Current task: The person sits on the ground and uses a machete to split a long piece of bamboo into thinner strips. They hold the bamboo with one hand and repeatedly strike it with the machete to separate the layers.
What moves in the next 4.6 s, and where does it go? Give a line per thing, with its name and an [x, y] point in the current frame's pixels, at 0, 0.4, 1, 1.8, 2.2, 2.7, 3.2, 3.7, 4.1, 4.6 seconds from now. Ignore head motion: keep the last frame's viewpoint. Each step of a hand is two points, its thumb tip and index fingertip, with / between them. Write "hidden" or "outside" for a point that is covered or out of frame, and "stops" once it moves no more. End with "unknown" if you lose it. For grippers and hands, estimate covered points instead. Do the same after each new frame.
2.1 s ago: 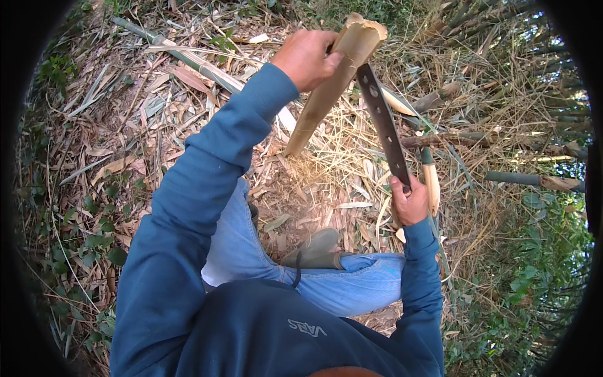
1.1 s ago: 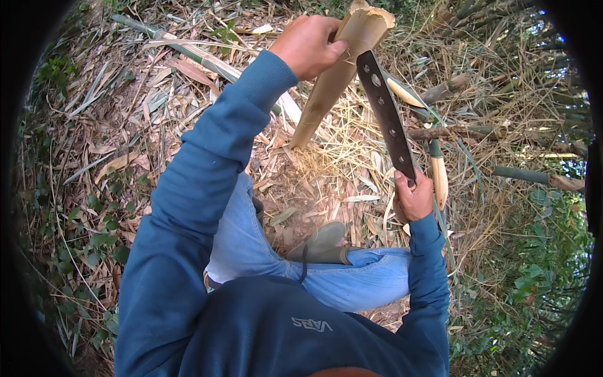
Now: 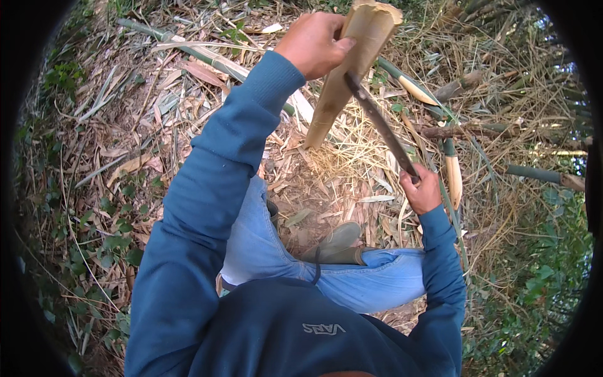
split bamboo piece: [343, 77] [304, 67] [272, 112] [267, 120] [265, 117] [258, 114] [301, 130] [299, 124] [248, 117] [228, 138]
machete with holes in blade: [387, 135] [398, 125] [294, 127] [278, 137] [298, 144] [300, 150] [311, 159] [307, 162] [307, 164] [283, 151]
left hand: [351, 40]/[344, 32] [302, 26]/[296, 23] [253, 89]/[248, 80] [231, 93]/[222, 82] [229, 90]/[216, 80] [222, 83]/[207, 74] [246, 65]/[252, 44] [260, 56]/[248, 23] [140, 31]/[171, 19] [116, 105]/[145, 89]
right hand: [401, 175]/[406, 181] [398, 179]/[404, 183] [300, 185]/[307, 182] [293, 186]/[296, 183] [297, 182]/[300, 180] [299, 187]/[303, 188] [299, 189]/[301, 189] [295, 189]/[297, 190] [295, 185]/[298, 190] [284, 186]/[287, 190]

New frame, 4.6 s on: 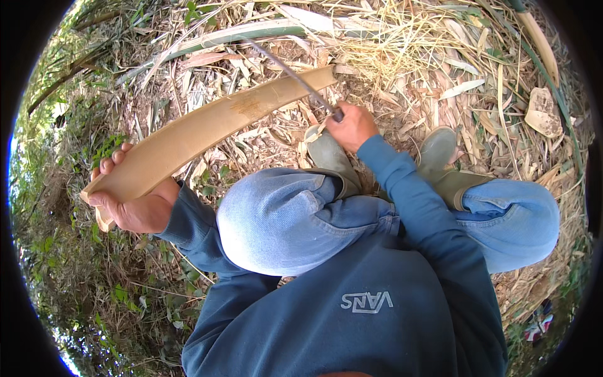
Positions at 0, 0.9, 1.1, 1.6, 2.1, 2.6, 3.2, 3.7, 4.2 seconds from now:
split bamboo piece: [205, 127] [172, 146] [156, 151] [191, 120] [188, 126] [200, 115] [193, 124] [200, 123] [201, 123]
machete with holes in blade: [301, 83] [337, 78] [312, 84] [269, 100] [258, 112] [330, 88] [256, 117] [304, 93] [328, 92]
left hand: [92, 207]/[98, 177] [97, 201]/[101, 178] [96, 190]/[99, 167] [92, 186]/[96, 167] [93, 185]/[96, 172] [97, 173]/[98, 163] [96, 168]/[106, 170] [100, 170]/[108, 176] [101, 171]/[107, 179]
right hand: [325, 122]/[334, 122] [352, 117]/[359, 119] [333, 121]/[343, 123] [308, 138]/[314, 131] [310, 136]/[320, 133] [346, 122]/[353, 122] [302, 140]/[313, 138] [332, 123]/[340, 124] [342, 120]/[351, 121]

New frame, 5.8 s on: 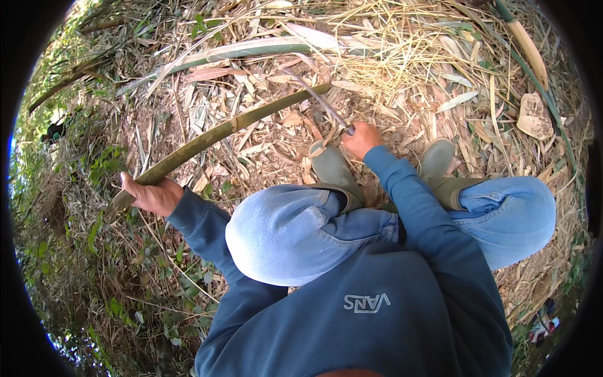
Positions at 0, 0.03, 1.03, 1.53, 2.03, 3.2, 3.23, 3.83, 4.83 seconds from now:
split bamboo piece: [217, 134] [216, 135] [217, 138] [214, 132] [214, 137] [161, 150] [154, 151] [170, 92] [186, 79]
machete with holes in blade: [322, 102] [333, 104] [277, 131] [342, 103] [302, 120] [353, 100] [352, 100] [341, 105] [209, 5]
left hand: [122, 179]/[124, 180] [122, 179]/[124, 178] [127, 184]/[123, 182] [130, 186]/[116, 171] [134, 201]/[113, 173] [96, 189]/[102, 147] [90, 186]/[98, 141] [81, 80]/[125, 22] [135, 26]/[129, 26]
right hand: [349, 133]/[355, 134] [351, 131]/[358, 133] [321, 156]/[328, 153] [359, 133]/[367, 137] [333, 152]/[341, 151] [363, 133]/[370, 135] [362, 131]/[369, 134] [343, 126]/[353, 126] [245, 86]/[262, 93]

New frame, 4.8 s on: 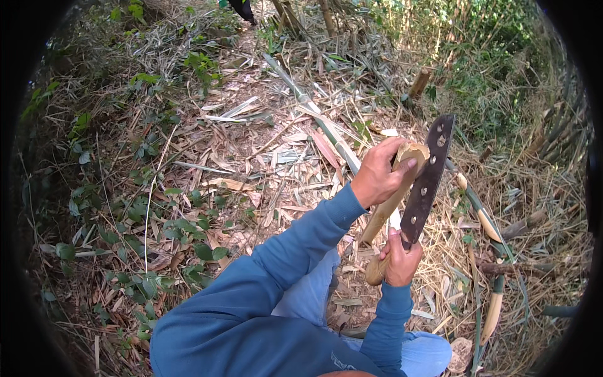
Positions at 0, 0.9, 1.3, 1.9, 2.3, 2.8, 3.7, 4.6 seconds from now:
split bamboo piece: [390, 201] [389, 197] [389, 194] [375, 191] [385, 180] [393, 186] [398, 201] [413, 233]
machete with holes in blade: [424, 191] [389, 236] [382, 257] [392, 258] [381, 276] [397, 247] [374, 263] [387, 259]
left hand: [415, 161]/[408, 145] [411, 156]/[406, 139] [411, 145]/[404, 130] [366, 118]/[373, 104] [353, 99]/[358, 105] [397, 146]/[399, 150] [407, 154]/[403, 151] [421, 178]/[417, 173]
right hand: [393, 229]/[390, 236] [374, 254]/[372, 259] [365, 274]/[375, 280] [360, 248]/[391, 237] [384, 249]/[398, 244] [380, 240]/[374, 238] [374, 245]/[380, 237] [417, 256]/[396, 234]

